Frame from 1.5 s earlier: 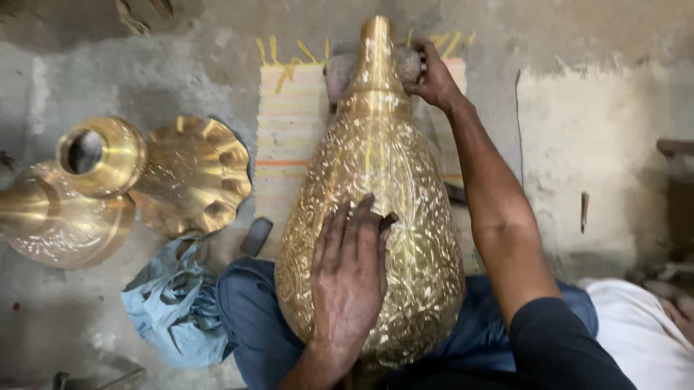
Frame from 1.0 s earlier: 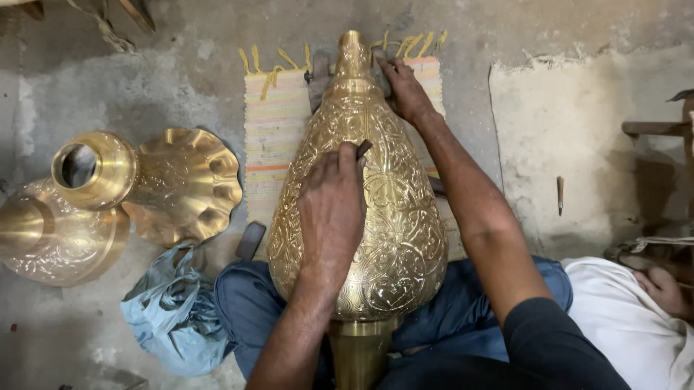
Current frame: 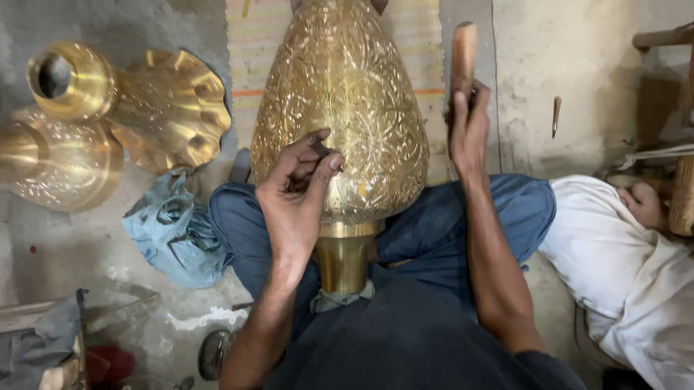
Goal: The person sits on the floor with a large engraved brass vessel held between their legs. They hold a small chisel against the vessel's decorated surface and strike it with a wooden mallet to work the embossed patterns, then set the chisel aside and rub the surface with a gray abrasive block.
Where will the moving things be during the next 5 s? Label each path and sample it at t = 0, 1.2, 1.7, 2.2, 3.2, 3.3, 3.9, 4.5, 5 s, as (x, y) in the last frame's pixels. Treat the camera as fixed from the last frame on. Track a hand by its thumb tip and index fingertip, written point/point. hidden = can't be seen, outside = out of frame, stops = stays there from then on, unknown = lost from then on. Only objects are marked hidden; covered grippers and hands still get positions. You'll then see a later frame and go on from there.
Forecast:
small dark metal chisel: (329, 155) (332, 134) (333, 135) (333, 137) (339, 142) (335, 134) (335, 134) (337, 137) (339, 139)
wooden stick mallet: (462, 81) (410, 45) (411, 45) (425, 56) (435, 71) (420, 58) (422, 62) (433, 73) (439, 74)
left hand: (336, 157)/(321, 130) (347, 145)/(326, 126) (347, 144)/(332, 136) (347, 145)/(330, 131) (348, 144)/(334, 139) (347, 144)/(332, 132) (347, 142)/(332, 128) (348, 147)/(332, 126) (349, 145)/(334, 138)
right hand: (456, 85)/(464, 74) (416, 59)/(403, 24) (418, 54)/(412, 30) (431, 51)/(429, 33) (437, 59)/(436, 50) (433, 61)/(430, 43) (429, 77)/(435, 51) (426, 79)/(428, 54) (435, 64)/(440, 55)

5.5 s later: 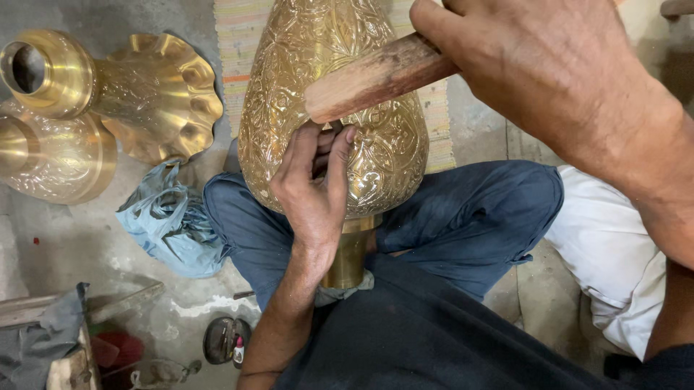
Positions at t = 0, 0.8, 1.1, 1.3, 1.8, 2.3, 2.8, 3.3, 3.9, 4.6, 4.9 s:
small dark metal chisel: (336, 127) (334, 123) (337, 123) (337, 125) (337, 130) (338, 127) (341, 130) (344, 133) (347, 137) (366, 128) (366, 127)
wooden stick mallet: (442, 54) (424, 53) (423, 39) (425, 43) (445, 60) (436, 42) (452, 60) (464, 100) (459, 99) (444, 136) (455, 112)
left hand: (346, 134)/(334, 123) (345, 136)/(332, 120) (349, 136)/(333, 118) (350, 138)/(331, 122) (349, 137)/(331, 117) (349, 139)/(332, 114) (350, 142)/(334, 120) (352, 146)/(337, 123) (358, 145)/(346, 116) (370, 152)/(364, 117) (372, 148)/(365, 112)
right hand: (444, 42)/(451, 26) (445, 50)/(442, 33) (446, 54)/(441, 28) (444, 49)/(443, 34) (454, 61)/(446, 28) (443, 72)/(441, 33) (451, 82)/(459, 53) (464, 105)/(462, 73) (453, 109)/(464, 73) (446, 150)/(445, 120) (454, 118)/(458, 90)

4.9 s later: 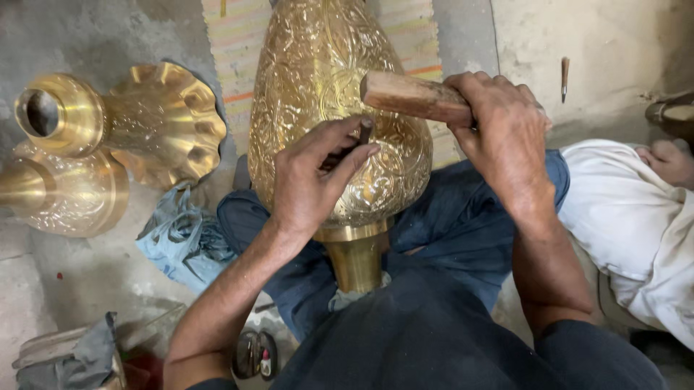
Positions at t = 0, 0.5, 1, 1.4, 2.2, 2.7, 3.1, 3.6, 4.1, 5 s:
small dark metal chisel: (364, 131) (361, 135) (361, 134) (362, 135) (362, 143) (360, 145) (364, 142) stops
wooden stick mallet: (450, 106) (457, 97) (470, 87) (463, 93) (455, 109) (459, 109) (456, 111) (469, 92) (462, 100) (472, 85)
left hand: (373, 151)/(362, 117) (370, 151)/(359, 130) (370, 152)/(359, 124) (369, 155)/(355, 128) (368, 157)/(356, 130) (370, 156)/(354, 129) (370, 158)/(359, 135) (370, 156)/(358, 131) (367, 161)/(356, 139) (369, 158)/(359, 129)
right hand: (450, 112)/(451, 85) (451, 115)/(457, 81) (455, 110)/(468, 81) (455, 113)/(462, 85) (460, 125)/(464, 92) (459, 120)/(466, 94) (453, 127)/(458, 94) (451, 115)/(465, 88) (451, 119)/(470, 94) (451, 108)/(460, 85)

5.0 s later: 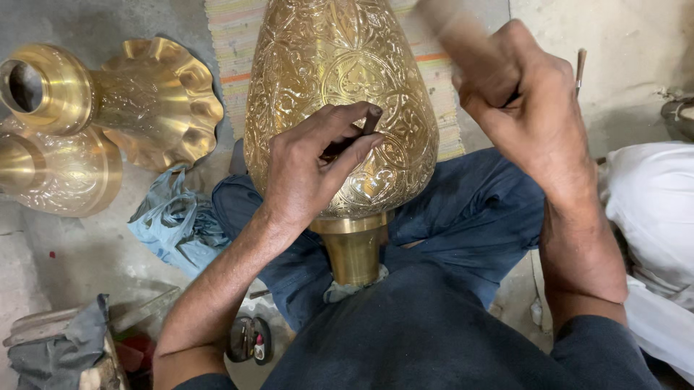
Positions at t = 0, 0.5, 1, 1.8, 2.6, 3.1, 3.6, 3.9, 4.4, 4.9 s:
small dark metal chisel: (371, 121) (372, 128) (371, 127) (369, 124) (368, 124) (367, 124) (369, 124) (367, 135) (365, 123) (366, 132)
wooden stick mallet: (490, 68) (485, 68) (465, 106) (480, 89) (463, 109) (488, 87) (467, 105) (467, 106) (476, 96) (464, 105)
left hand: (375, 144)/(366, 112) (375, 147)/(367, 118) (376, 147)/(364, 127) (372, 148)/(362, 116) (372, 151)/(363, 127) (372, 145)/(363, 116) (375, 143)/(362, 115) (372, 148)/(359, 123) (369, 145)/(362, 115) (373, 147)/(365, 117)
right hand: (465, 93)/(477, 68) (455, 100)/(480, 78) (465, 117)/(474, 86) (468, 115)/(472, 86) (463, 115)/(469, 85) (473, 88)/(495, 67) (457, 113)/(478, 102) (468, 120)/(476, 88) (454, 105)/(471, 81) (461, 107)/(471, 85)

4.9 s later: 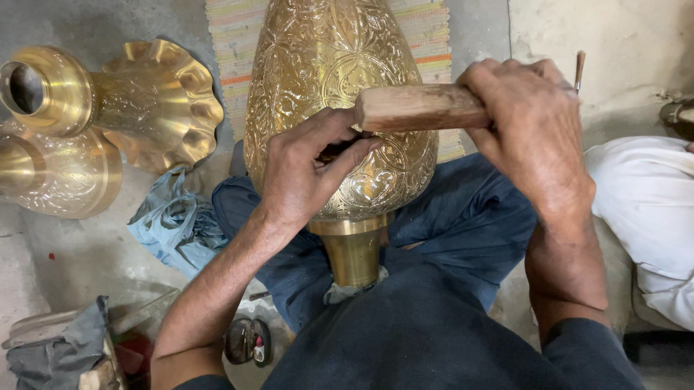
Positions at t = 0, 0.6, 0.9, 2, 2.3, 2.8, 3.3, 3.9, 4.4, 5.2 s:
small dark metal chisel: (367, 133) (368, 129) (369, 131) (370, 134) (376, 123) (361, 118) (362, 115) (363, 120) stops
wooden stick mallet: (464, 106) (465, 104) (463, 107) (464, 114) (482, 109) (453, 124) (475, 72) (485, 82) (476, 86) (471, 95)
left hand: (373, 149)/(365, 119) (373, 147)/(364, 117) (375, 148)/(368, 123) (377, 147)/(373, 112) (376, 144)/(371, 111) (367, 136)/(359, 102) stops
right hand: (461, 109)/(471, 87) (466, 109)/(475, 87) (462, 118)/(474, 95) (466, 123)/(477, 96) (469, 122)/(480, 95) (454, 137)/(461, 111) (468, 86)/(479, 56) (474, 96)/(489, 59) (471, 98)/(481, 66) (463, 108)/(481, 73)

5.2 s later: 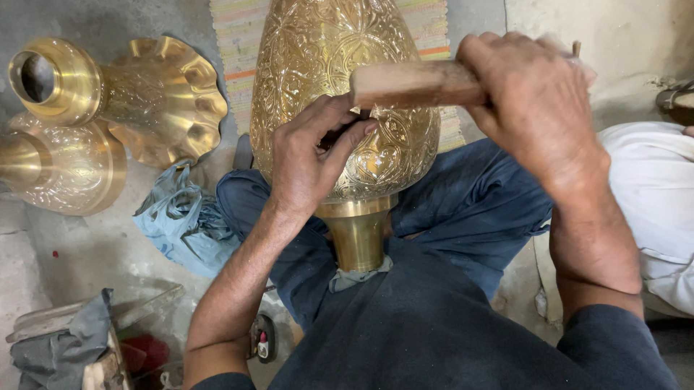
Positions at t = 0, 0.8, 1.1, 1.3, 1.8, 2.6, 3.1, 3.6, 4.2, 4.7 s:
wooden stick mallet: (468, 83) (476, 71) (462, 85) (469, 80) (473, 75) (466, 88) (470, 89) (474, 86) (485, 62) (465, 91)
left hand: (372, 127)/(362, 96) (370, 127)/(362, 96) (370, 130)/(361, 104) (373, 131)/(362, 105) (371, 129)/(361, 99) (372, 131)/(361, 108) (373, 132)/(364, 106) (373, 131)/(364, 106) (373, 132)/(365, 102) (373, 134)/(364, 111)

